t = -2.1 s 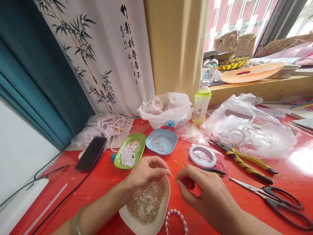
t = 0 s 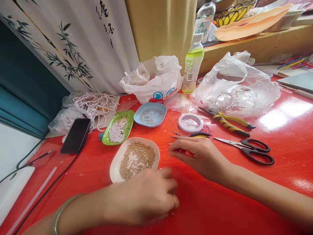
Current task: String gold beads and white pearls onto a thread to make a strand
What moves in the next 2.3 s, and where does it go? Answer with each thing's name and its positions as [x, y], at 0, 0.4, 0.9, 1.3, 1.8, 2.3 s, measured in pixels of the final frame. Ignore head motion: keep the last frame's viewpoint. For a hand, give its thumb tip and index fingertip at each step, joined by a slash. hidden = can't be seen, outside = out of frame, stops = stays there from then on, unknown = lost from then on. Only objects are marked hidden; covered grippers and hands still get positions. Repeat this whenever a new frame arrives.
pearl and gold bead bracelet: [161, 170] [163, 170] [171, 192] [164, 170] stops
thin gold wire pin: hidden hidden hidden [179, 152] [173, 167] [172, 165]
left hand: [170, 209]/[171, 212] [165, 214]/[166, 209] [172, 185]/[175, 187] [168, 157]/[165, 156] [171, 157]/[166, 155] [170, 157]/[166, 155]
right hand: [172, 150]/[170, 153] [172, 153]/[170, 156] [180, 151]/[178, 154] [180, 156]/[182, 159] [174, 171]/[176, 175] [173, 169]/[174, 172]

